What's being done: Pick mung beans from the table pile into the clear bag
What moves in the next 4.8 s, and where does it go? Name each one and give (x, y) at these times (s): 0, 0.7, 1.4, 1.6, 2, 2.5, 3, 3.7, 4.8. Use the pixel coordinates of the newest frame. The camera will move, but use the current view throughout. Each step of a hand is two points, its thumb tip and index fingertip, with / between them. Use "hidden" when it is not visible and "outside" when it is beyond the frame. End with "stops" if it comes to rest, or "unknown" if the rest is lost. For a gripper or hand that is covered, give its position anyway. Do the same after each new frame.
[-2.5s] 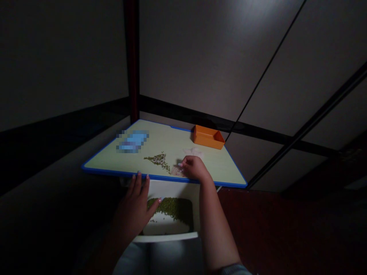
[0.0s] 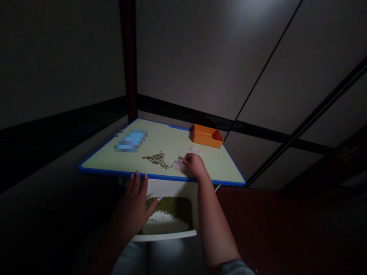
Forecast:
small clear plastic bag: (178, 164) (183, 160) (174, 159) (174, 158) (169, 162) (163, 167) (176, 161) (171, 158) (182, 165)
right hand: (182, 161)/(183, 163) (187, 157)/(189, 160) (179, 154)/(180, 156) (179, 155)/(180, 156) (175, 157)/(175, 158) (168, 162)/(169, 164) (181, 157)/(181, 159) (176, 154)/(177, 155) (186, 161)/(186, 163)

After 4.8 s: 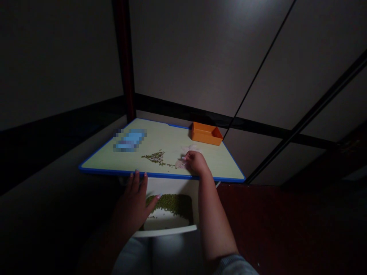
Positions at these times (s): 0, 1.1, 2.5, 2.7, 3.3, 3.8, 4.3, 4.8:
small clear plastic bag: (181, 163) (178, 165) (176, 162) (176, 163) (173, 163) (169, 165) (168, 168) (167, 165)
right hand: (185, 159)/(184, 161) (182, 161)/(183, 163) (180, 158)/(181, 159) (180, 159)/(181, 160) (178, 159)/(178, 160) (174, 159)/(174, 161) stops

